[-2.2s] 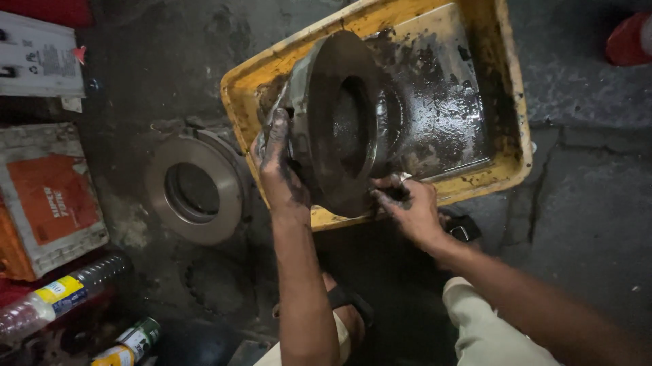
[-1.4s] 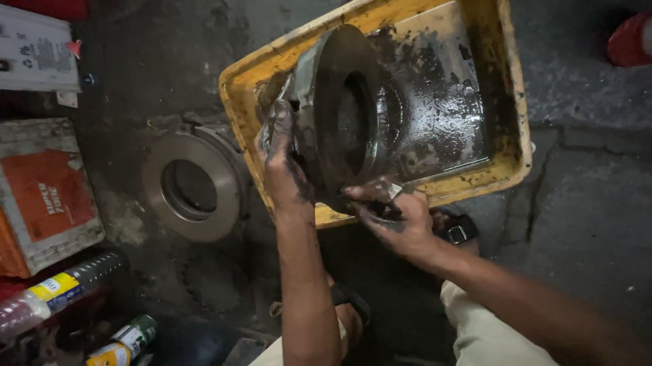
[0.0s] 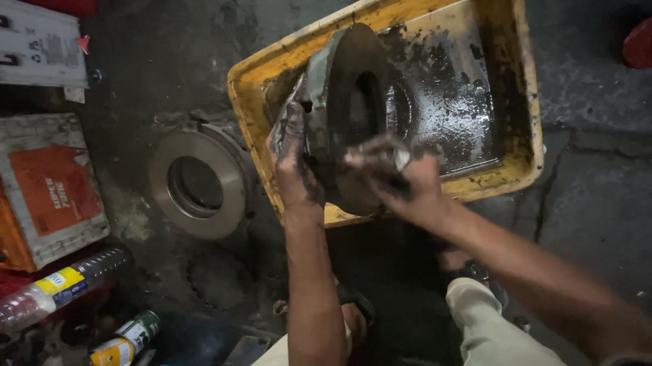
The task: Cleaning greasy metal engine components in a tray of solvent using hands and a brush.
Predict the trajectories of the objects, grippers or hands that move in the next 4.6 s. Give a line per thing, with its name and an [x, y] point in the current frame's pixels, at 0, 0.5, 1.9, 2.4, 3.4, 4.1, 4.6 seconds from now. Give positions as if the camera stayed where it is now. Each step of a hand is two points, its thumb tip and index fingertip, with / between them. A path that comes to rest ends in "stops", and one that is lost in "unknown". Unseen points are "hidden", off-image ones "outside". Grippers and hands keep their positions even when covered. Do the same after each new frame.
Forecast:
greasy metal clutch pressure plate: [344, 118] [348, 119] [347, 119] [348, 122] [349, 123] [346, 122] [359, 61]
small dark scrubbing pad: [379, 175] [370, 123] [379, 122] [387, 71] [440, 84] [439, 75] [406, 36]
left hand: [292, 113]/[310, 96] [292, 108]/[312, 96] [290, 114]/[313, 101] [290, 119]/[300, 101] [302, 114]/[317, 94] [335, 81]/[330, 53] outside
right hand: [364, 173]/[352, 159] [357, 131]/[346, 115] [367, 127]/[364, 110] [370, 75]/[368, 64] [444, 60]/[441, 58] [421, 24]/[431, 63] outside/[406, 22]

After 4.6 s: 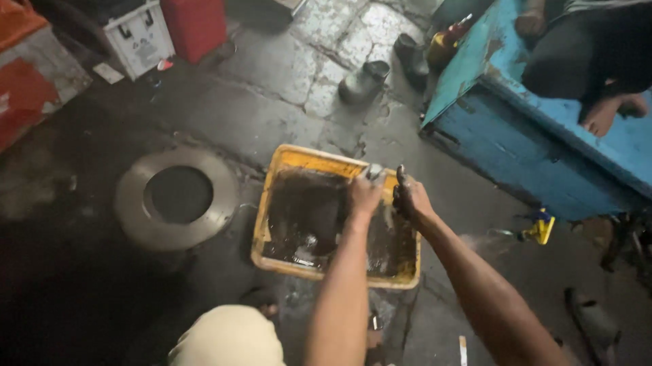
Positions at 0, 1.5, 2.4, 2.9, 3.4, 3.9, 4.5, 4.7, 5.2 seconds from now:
greasy metal clutch pressure plate: [371, 198] [381, 208] [399, 213] [404, 211] [393, 209] [391, 221] [393, 225] [396, 220] [401, 217]
small dark scrubbing pad: [399, 199] [390, 254] [405, 209] [397, 206] [383, 226] [397, 212] [424, 205] [398, 227] [405, 262]
left hand: [384, 170]/[381, 171] [390, 184]/[381, 182] [391, 186]/[386, 188] [388, 180]/[387, 184] [366, 186]/[366, 185] [391, 207]/[375, 191] [398, 193]/[392, 198] [399, 190]/[392, 190] [405, 188]/[402, 208]
right hand: [403, 166]/[400, 194] [394, 238]/[391, 236] [403, 204]/[407, 199] [391, 208]/[397, 205] [382, 233]/[389, 225] [401, 244]/[396, 235] [421, 227]/[420, 221] [403, 233]/[400, 222] [409, 276]/[407, 266]

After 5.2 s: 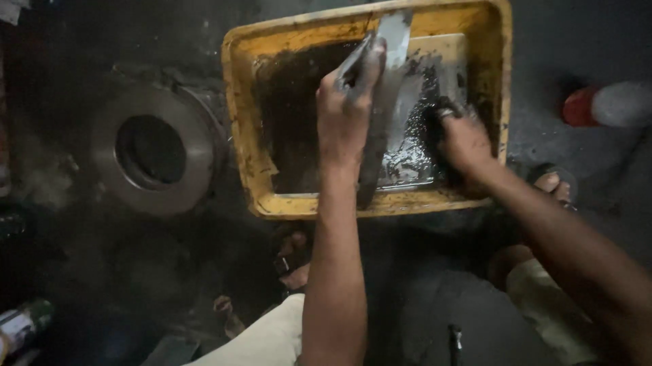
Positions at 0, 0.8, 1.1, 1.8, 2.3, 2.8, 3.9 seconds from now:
greasy metal clutch pressure plate: [384, 104] [377, 107] [370, 107] [357, 103] [337, 105] [263, 135] [216, 146]
small dark scrubbing pad: [438, 124] [433, 149] [410, 169] [402, 143] [404, 82] [384, 77] [326, 182]
left hand: [371, 54]/[391, 79] [364, 66]/[381, 73] [355, 69]/[360, 60] [329, 137]/[346, 74] [327, 118]/[312, 94] [294, 123]/[284, 103] [209, 190]/[207, 170]
right hand: [444, 142]/[441, 127] [446, 171]/[444, 153] [415, 185]/[412, 171] [409, 163]/[397, 146] [402, 102]/[395, 88] [389, 100]/[380, 87] [340, 193]/[341, 193]

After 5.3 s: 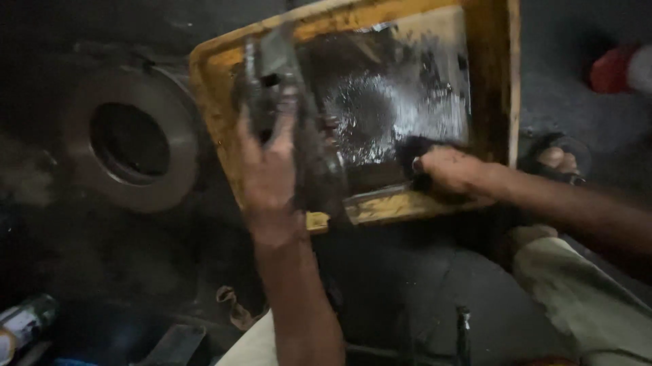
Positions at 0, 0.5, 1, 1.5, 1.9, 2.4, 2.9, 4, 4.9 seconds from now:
greasy metal clutch pressure plate: [301, 124] [312, 123] [335, 139] [351, 135] [359, 139] [337, 139] [340, 175] [330, 174] [334, 169]
small dark scrubbing pad: [412, 159] [425, 180] [418, 189] [431, 177] [420, 171] [418, 158] [442, 151] [340, 202] [354, 147]
left hand: [276, 118]/[260, 98] [286, 119]/[284, 99] [346, 101]/[342, 98] [344, 95]/[342, 82] [333, 99]/[307, 93] [287, 115]/[282, 97] [284, 137]/[290, 89] [297, 143]/[313, 123] [309, 137]/[318, 123]
right hand: [434, 168]/[421, 169] [439, 193]/[429, 197] [434, 206]/[426, 206] [435, 204]/[440, 203] [426, 194]/[422, 186] [437, 151]/[422, 138] [434, 173]/[451, 123] [332, 223]/[321, 201] [345, 155]/[344, 136]

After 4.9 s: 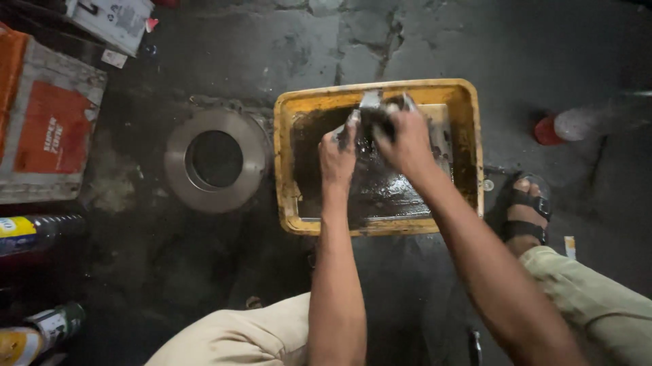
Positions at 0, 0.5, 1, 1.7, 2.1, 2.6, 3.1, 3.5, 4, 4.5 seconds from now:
greasy metal clutch pressure plate: [365, 147] [366, 151] [367, 164] [361, 188] [381, 197] [383, 211] [387, 195] [397, 213] [386, 200] [390, 199]
small dark scrubbing pad: [379, 120] [382, 119] [383, 132] [384, 141] [406, 148] [405, 210] [413, 166] [433, 167] [415, 165] [415, 174]
left hand: [354, 119]/[356, 125] [356, 118]/[356, 122] [355, 126]/[364, 127] [335, 173]/[359, 171] [363, 185]/[369, 168] [365, 174]/[398, 181] [370, 195]/[377, 179] [379, 191]/[398, 194] [373, 140]/[388, 148] [386, 142]/[406, 157]
right hand: [374, 125]/[374, 113] [380, 125]/[378, 110] [372, 145]/[379, 127] [369, 149]/[373, 139] [399, 152]/[398, 143] [392, 215]/[395, 202] [398, 175]/[398, 162] [416, 173]/[417, 168] [401, 176]/[404, 164] [403, 180]/[405, 171]

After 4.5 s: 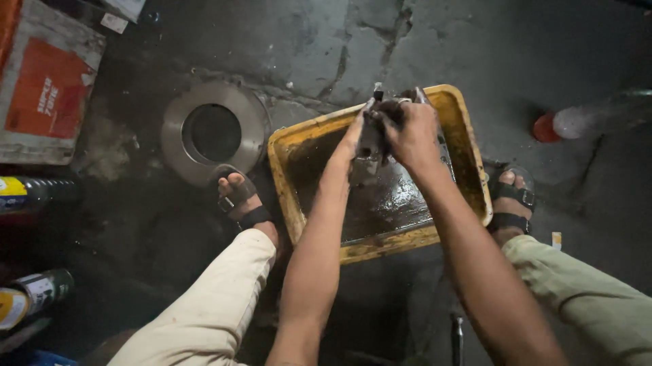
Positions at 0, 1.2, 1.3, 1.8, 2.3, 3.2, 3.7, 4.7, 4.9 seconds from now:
greasy metal clutch pressure plate: [371, 150] [380, 160] [381, 158] [384, 155] [380, 165] [399, 218] [402, 248] [356, 138] [367, 142]
small dark scrubbing pad: [390, 113] [391, 170] [393, 162] [393, 183] [393, 200] [432, 150] [413, 172] [356, 62] [380, 79]
left hand: [371, 103]/[389, 118] [365, 149]/[378, 151] [363, 152]/[374, 143] [364, 149]/[383, 145] [369, 172]/[383, 173] [370, 172]/[401, 178] [383, 185]/[412, 193] [332, 94]/[361, 93] [343, 100]/[368, 94]
right hand: [380, 118]/[382, 110] [385, 172]/[382, 158] [384, 163]/[390, 161] [383, 186]/[386, 172] [386, 199]/[385, 186] [412, 160]/[406, 146] [398, 181]/[397, 178] [343, 79]/[348, 72] [361, 91]/[367, 83]

